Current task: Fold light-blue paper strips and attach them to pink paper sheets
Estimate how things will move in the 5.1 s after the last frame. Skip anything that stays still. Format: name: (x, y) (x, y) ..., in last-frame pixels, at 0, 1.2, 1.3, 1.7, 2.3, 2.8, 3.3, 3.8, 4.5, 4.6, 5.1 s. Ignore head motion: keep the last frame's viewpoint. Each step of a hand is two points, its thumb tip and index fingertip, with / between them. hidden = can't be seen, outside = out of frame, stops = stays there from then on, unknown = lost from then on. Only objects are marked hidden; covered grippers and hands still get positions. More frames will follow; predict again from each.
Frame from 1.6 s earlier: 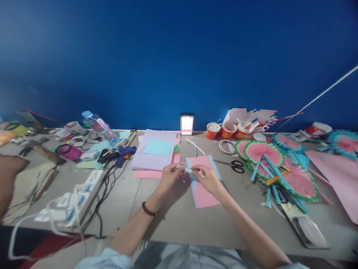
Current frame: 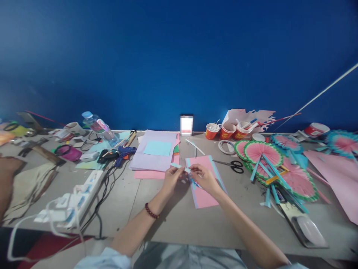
light-blue paper strip: (182, 168) (181, 171) (181, 171) (181, 173) (180, 175) (180, 174) (179, 171) (179, 173) (180, 173) (181, 174) (187, 172)
white tape backing strip: hidden hidden hidden hidden hidden (190, 171) (197, 164) (207, 150) stops
left hand: (186, 167)/(184, 173) (191, 171)/(188, 176) (191, 172)/(189, 176) (191, 173)/(190, 175) (190, 173)/(191, 175) (190, 173)/(190, 176) (189, 170)/(190, 166) (189, 171)/(189, 173) (191, 172)/(188, 178) (192, 174)/(189, 179) (191, 172)/(190, 176)
right hand: (191, 172)/(189, 170) (192, 173)/(191, 177) (193, 173)/(192, 177) (194, 175)/(193, 178) (194, 175)/(193, 177) (194, 172)/(194, 175) (203, 163)/(205, 169) (207, 151)/(206, 153) (192, 168)/(192, 170) (190, 174)/(191, 175) (196, 171)/(197, 174)

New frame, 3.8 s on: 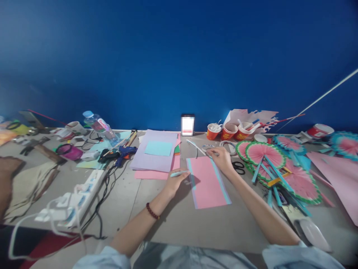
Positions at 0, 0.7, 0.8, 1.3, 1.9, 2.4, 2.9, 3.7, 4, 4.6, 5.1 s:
light-blue paper strip: (180, 173) (181, 174) (182, 175) (188, 173) (187, 176) (195, 171) (195, 173) (191, 175) (192, 176) (194, 172) (193, 171)
white tape backing strip: hidden hidden hidden hidden hidden hidden hidden hidden hidden (206, 168) (214, 150)
left hand: (190, 172)/(189, 173) (192, 173)/(188, 178) (193, 175)/(189, 179) (192, 173)/(191, 176) (195, 177)/(192, 181) (192, 172)/(192, 177) (191, 172)/(191, 177) (193, 175)/(193, 182) (194, 177)/(193, 183) (192, 173)/(192, 180) (190, 173)/(192, 178)
right hand: (208, 152)/(207, 154) (193, 169)/(193, 171) (191, 175)/(192, 176) (197, 172)/(198, 175) (196, 175)/(198, 177) (203, 170)/(205, 173) (205, 171)/(202, 170) (197, 176)/(192, 177) (198, 176)/(193, 178) (211, 165)/(210, 168) (216, 149)/(217, 150)

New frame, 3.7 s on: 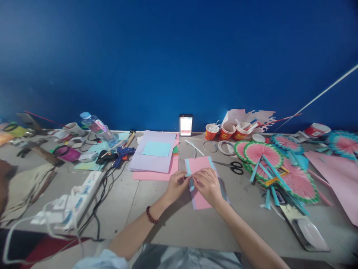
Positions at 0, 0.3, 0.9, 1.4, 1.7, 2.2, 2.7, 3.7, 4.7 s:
light-blue paper strip: (190, 176) (190, 177) (192, 173) (191, 172) (191, 171) (194, 177) (196, 179) (194, 178) (211, 193)
pink sheet with blue edges: (205, 184) (205, 184) (205, 184) (205, 184) (205, 184) (205, 184) (205, 184) (205, 184) (205, 174)
white tape backing strip: hidden hidden (204, 168) (212, 151) (206, 143) (209, 144) (209, 144) (209, 144) hidden
left hand: (191, 176)/(191, 182) (192, 177)/(192, 183) (190, 174)/(190, 181) (188, 174)/(190, 178) (185, 173)/(189, 174) (191, 183)/(194, 178) (193, 188)/(197, 180) (195, 179)/(194, 180) (196, 188)/(198, 178)
right hand: (195, 177)/(191, 177) (196, 177)/(192, 179) (209, 165)/(208, 168) (214, 150)/(215, 150) (209, 147)/(207, 143) (197, 171)/(198, 175) (200, 173)/(199, 166) (197, 176)/(197, 176) (209, 190)/(211, 192)

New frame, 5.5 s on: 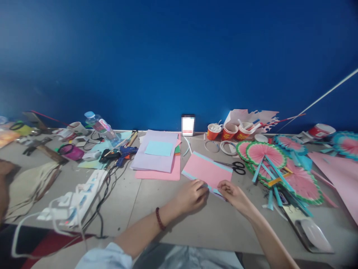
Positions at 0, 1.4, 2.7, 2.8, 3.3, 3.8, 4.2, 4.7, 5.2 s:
light-blue paper strip: (215, 191) (212, 188) (209, 182) (209, 183) (209, 182) (209, 183) (210, 183) stops
pink sheet with blue edges: (208, 173) (207, 172) (200, 166) stops
left hand: (205, 195)/(209, 192) (207, 196)/(209, 186) (205, 195)/(207, 183) (204, 195)/(208, 185) (204, 195)/(207, 185) (204, 195)/(207, 185) (204, 195)/(210, 182) stops
right hand: (217, 189)/(219, 190) (213, 185)/(215, 190) (212, 180)/(211, 184) (213, 180)/(211, 183) (212, 180)/(212, 183) (212, 180)/(211, 183) (211, 180)/(212, 183) (212, 181)/(213, 183) (214, 181)/(216, 180)

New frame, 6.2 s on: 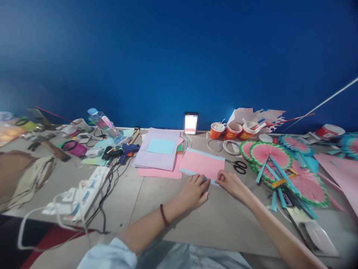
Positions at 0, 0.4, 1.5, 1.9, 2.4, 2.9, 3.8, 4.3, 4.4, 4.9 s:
light-blue paper strip: (215, 183) (215, 183) (217, 184) (222, 172) (202, 148) (199, 163) (197, 162) stops
pink sheet with blue edges: (202, 165) (202, 165) (203, 167) (202, 168) (209, 192) (197, 202) stops
black-handled scissors: (235, 164) (235, 164) (235, 164) (235, 164) (235, 164) (236, 164) (220, 169) (217, 170) (219, 171) (218, 177)
left hand: (208, 194)/(211, 181) (208, 194)/(211, 181) (205, 189)/(209, 182) (220, 176)/(221, 177) (202, 156)/(201, 159) (199, 168)/(197, 172) (196, 166)/(194, 172) stops
right hand: (217, 181)/(219, 181) (219, 182)/(222, 183) (228, 184)/(223, 186) (224, 165)/(219, 161) (227, 153)/(223, 150) (240, 170)/(237, 165) (220, 171)/(220, 169) (216, 174)/(217, 175) (217, 174)/(217, 174) (214, 183)/(214, 182)

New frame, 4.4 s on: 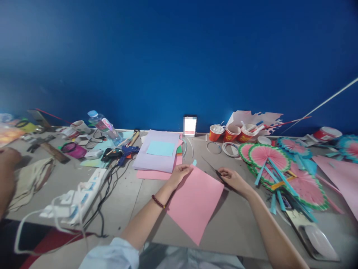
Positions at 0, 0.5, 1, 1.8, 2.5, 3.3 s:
black-handled scissors: (218, 173) (217, 179) (214, 180) stops
right hand: (216, 176)/(216, 176) (213, 185)/(214, 184) stops

